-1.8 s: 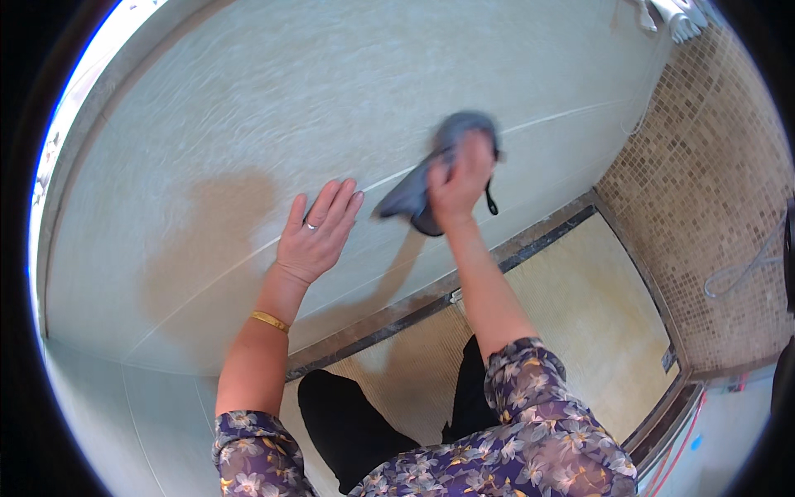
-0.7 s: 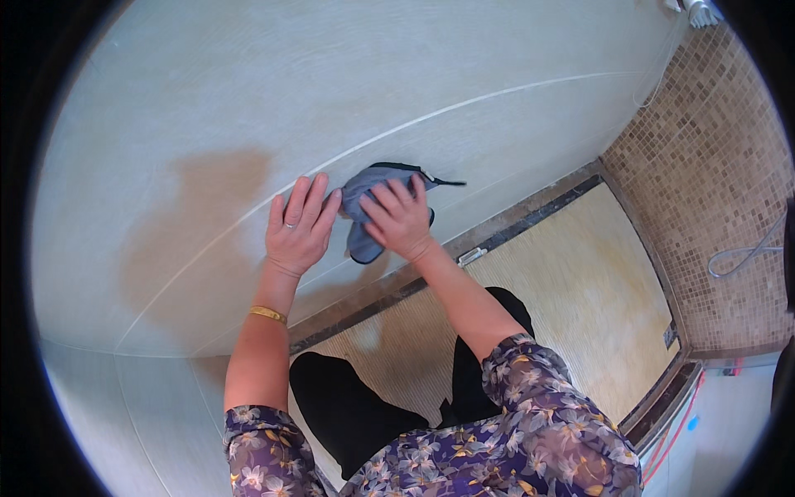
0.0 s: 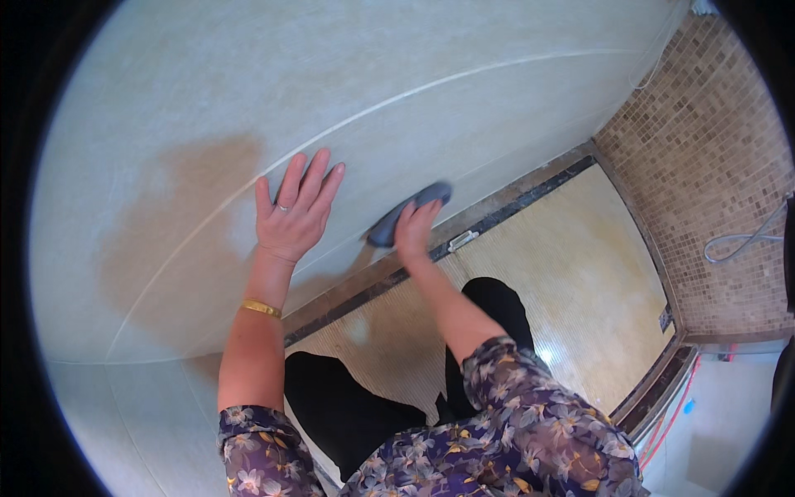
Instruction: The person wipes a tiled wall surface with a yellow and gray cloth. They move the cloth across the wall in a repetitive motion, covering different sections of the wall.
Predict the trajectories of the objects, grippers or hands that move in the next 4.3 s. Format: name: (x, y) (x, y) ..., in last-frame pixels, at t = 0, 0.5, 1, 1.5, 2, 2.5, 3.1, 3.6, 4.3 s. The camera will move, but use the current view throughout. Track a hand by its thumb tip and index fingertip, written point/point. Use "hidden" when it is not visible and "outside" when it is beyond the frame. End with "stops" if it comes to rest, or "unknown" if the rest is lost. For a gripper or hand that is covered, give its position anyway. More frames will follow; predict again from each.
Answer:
gray and yellow cloth: (407, 212) (354, 264) (369, 251) (430, 231) (445, 184) (434, 126) (511, 68) (523, 15) (520, 13)
left hand: (320, 188)/(337, 165) (320, 194)/(336, 172) (320, 197)/(336, 174) (319, 197)/(336, 178) (320, 199)/(334, 177) (324, 198)/(336, 176) (385, 123)/(404, 93) (409, 81)/(431, 39) (425, 81)/(475, 42)
right hand: (415, 196)/(438, 189) (367, 239)/(376, 240) (378, 235)/(386, 230) (436, 218)/(436, 214) (433, 178)/(449, 165) (428, 122)/(452, 94) (504, 47)/(536, 34) outside outside

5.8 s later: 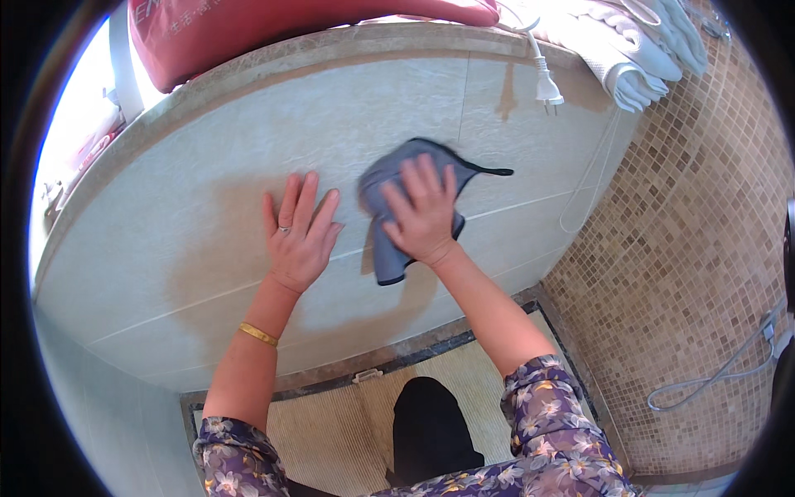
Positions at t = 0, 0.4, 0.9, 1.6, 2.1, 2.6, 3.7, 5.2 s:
gray and yellow cloth: (410, 199) (413, 203) (398, 249) (433, 249) (392, 261) (396, 254) (415, 300) (409, 327)
left hand: (334, 222)/(332, 189) (342, 235)/(336, 202) (339, 231)/(334, 195) (356, 255)/(374, 224) (356, 261)/(375, 232) (359, 277)/(379, 246) (385, 259)/(410, 239) (377, 265)/(403, 250)
right hand: (385, 207)/(382, 177) (384, 210)/(385, 177) (391, 263)/(373, 250) (406, 249)/(426, 224) (380, 264)/(387, 238) (392, 260)/(401, 232) (402, 288)/(431, 281) (408, 317)/(412, 313)

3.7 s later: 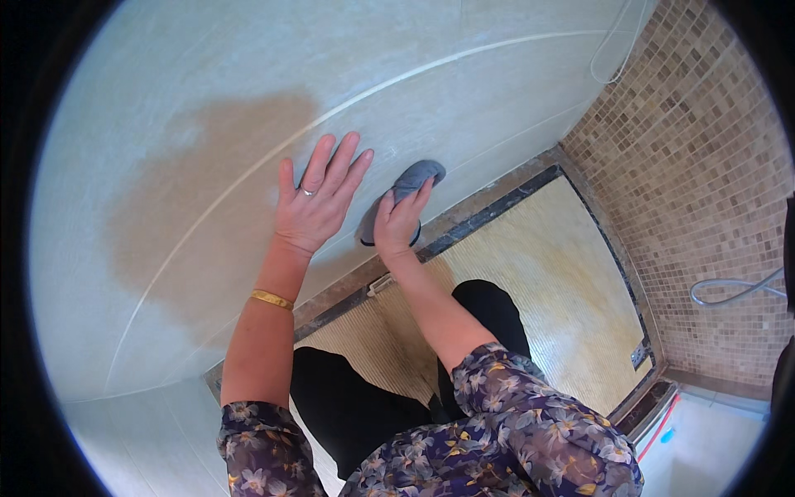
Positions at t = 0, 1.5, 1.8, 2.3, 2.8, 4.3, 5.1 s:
gray and yellow cloth: (405, 199) (420, 212) (413, 233) (430, 186) (434, 95) (509, 5) (518, 51)
left hand: (346, 178)/(363, 150) (340, 187)/(362, 164) (339, 190)/(360, 168) (350, 185)/(370, 162) (351, 182)/(368, 159) outside (502, 21)/outside
right hand: (387, 189)/(419, 172) (417, 202)/(421, 196) (418, 214)/(419, 208) (419, 169)/(440, 163) (409, 94)/(435, 66) outside (504, 26)/(528, 13)

